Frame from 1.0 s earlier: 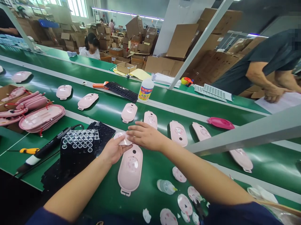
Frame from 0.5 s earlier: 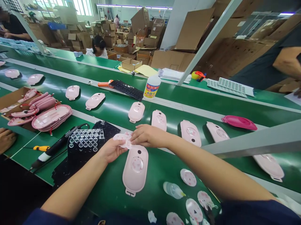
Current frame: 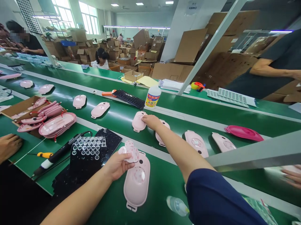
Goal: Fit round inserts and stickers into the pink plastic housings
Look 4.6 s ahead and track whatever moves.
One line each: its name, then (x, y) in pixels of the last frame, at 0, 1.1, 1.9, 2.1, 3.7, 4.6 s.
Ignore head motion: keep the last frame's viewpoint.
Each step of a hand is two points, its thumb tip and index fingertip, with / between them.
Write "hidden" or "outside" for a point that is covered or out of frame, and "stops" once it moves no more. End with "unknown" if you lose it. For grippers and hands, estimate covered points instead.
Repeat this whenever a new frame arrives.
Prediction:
pink oval plastic housing: (137, 181) (137, 181) (137, 181) (137, 181) (137, 176) (146, 190)
small glue bottle with yellow nozzle: (177, 206) (177, 206) (177, 206) (177, 206) (177, 206) outside
stack of round pink patterned inserts: (129, 153) (126, 167) (122, 173) (128, 192) outside hidden
round pink patterned insert: (142, 117) (145, 119) (150, 120) stops
left hand: (133, 154)/(133, 150) (128, 168)/(128, 160) (125, 179)/(127, 169) (134, 195)/(134, 181) (140, 174)/(134, 164) (145, 206)/(141, 171)
right hand: (142, 124)/(141, 121) (146, 127)/(144, 122) (156, 135)/(150, 124) outside/(135, 207) outside outside

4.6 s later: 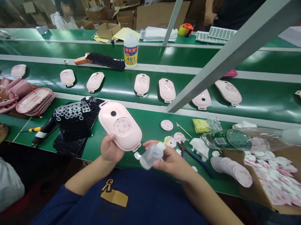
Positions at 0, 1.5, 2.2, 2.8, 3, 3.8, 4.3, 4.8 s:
pink oval plastic housing: (120, 126) (128, 130) stops
small glue bottle with yellow nozzle: (152, 156) (149, 152) (140, 152) (132, 158) (130, 162) (126, 163) stops
blue-handled cutting pliers: (195, 157) (195, 157) (188, 154) (192, 175) (165, 169) (158, 180) (159, 168) (159, 169)
left hand: (115, 131)/(115, 115) (126, 140)/(124, 123) (144, 164)/(146, 148) (138, 168)/(139, 154) (136, 173)/(138, 153) (134, 168)/(135, 157) (133, 164)/(134, 153) (133, 169)/(133, 160)
right hand: (149, 161)/(145, 147) (143, 158)/(146, 146) (180, 165)/(201, 151) (190, 185)/(181, 166) (171, 184)/(165, 161) (173, 198)/(163, 187) (171, 178)/(161, 163) (174, 181)/(164, 173)

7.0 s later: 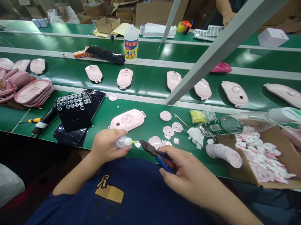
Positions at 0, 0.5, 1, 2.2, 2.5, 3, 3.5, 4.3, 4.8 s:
small glue bottle with yellow nozzle: (123, 142) (121, 145) (123, 148) (123, 142) (120, 137) (126, 142) (127, 141) (123, 145) (125, 144)
blue-handled cutting pliers: (158, 156) (159, 157) (156, 161) (156, 155) (169, 150) (154, 154) (157, 154) (240, 146) (161, 158)
left hand: (129, 144)/(127, 135) (126, 154)/(129, 148) (129, 159)/(131, 150) (129, 145)/(127, 135) (128, 139)/(124, 129) (134, 145)/(132, 134) (134, 144)/(132, 134) (129, 150)/(128, 147) (133, 148)/(133, 137)
right hand: (163, 169)/(160, 165) (167, 171)/(163, 164) (162, 175)/(157, 170) (162, 164)/(158, 162) (170, 161)/(168, 155) (160, 167)/(157, 160) (163, 166)/(158, 161) (206, 155)/(207, 150) (168, 172)/(166, 168)

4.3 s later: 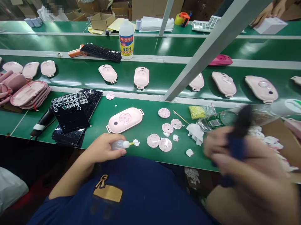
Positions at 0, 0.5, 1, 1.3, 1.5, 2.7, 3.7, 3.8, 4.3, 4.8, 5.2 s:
blue-handled cutting pliers: (238, 142) (158, 157) (156, 159) (155, 158) (158, 156) (159, 151) (156, 157) (155, 156) (154, 156) (153, 154) (176, 152)
left hand: (126, 150)/(126, 146) (129, 148)/(129, 137) (131, 150)/(130, 137) (132, 151)/(131, 137) (131, 156)/(131, 141) (130, 150)/(129, 137) (130, 144)/(124, 133) (131, 145)/(125, 133) (127, 141)/(121, 130) (129, 142)/(124, 132) (127, 156)/(127, 144)
right hand: (202, 152)/(204, 148) (166, 171)/(164, 166) (163, 172)/(159, 168) (162, 170)/(157, 167) (165, 169)/(161, 166) (163, 168)/(161, 160) (160, 176)/(159, 168) (159, 176)/(158, 168) (160, 175)/(159, 167) (158, 170)/(157, 165) (180, 162)/(182, 159)

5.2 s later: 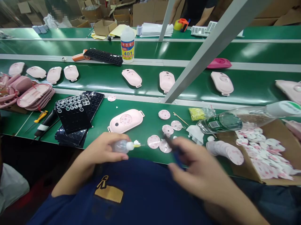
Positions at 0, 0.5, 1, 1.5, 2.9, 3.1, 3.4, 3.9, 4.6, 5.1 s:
small glue bottle with yellow nozzle: (123, 146) (125, 150) (121, 153) (113, 140) (111, 101) stops
blue-handled cutting pliers: (175, 152) (156, 160) (158, 159) (171, 144) hidden (182, 145) stops
round pink patterned insert: (164, 114) (164, 114) (164, 114) (164, 114) (164, 114) (165, 113) (162, 114) (154, 123) (179, 127) (159, 123)
round pink patterned insert: hidden hidden hidden hidden hidden hidden hidden (153, 126) (172, 130) (195, 100)
left hand: (128, 156)/(128, 144) (126, 162)/(133, 151) (120, 163)/(130, 153) (112, 144)/(119, 137) (115, 104)/(109, 98) (113, 107)/(102, 96) (103, 114)/(90, 96) (151, 119)/(154, 113) (196, 124)/(190, 120) (173, 117)/(167, 116)
right hand: (179, 161)/(180, 158) (163, 178)/(161, 170) (164, 172)/(165, 171) (181, 149)/(176, 142) (178, 130)/(173, 122) (166, 119)/(169, 107) (162, 117)/(165, 113) (156, 127)/(152, 113) (196, 138)/(185, 131) unknown

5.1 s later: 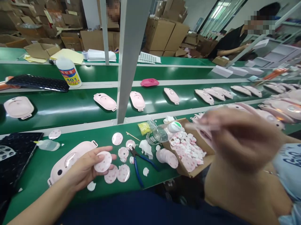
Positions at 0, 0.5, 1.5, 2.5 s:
round pink patterned insert: (103, 161) (87, 164) (90, 159) (82, 157)
round pink patterned insert: (131, 126) (140, 95) (140, 98) (118, 111)
left hand: (108, 156)/(110, 150) (92, 156)/(91, 151) (93, 150)/(93, 148) (84, 153)/(89, 146)

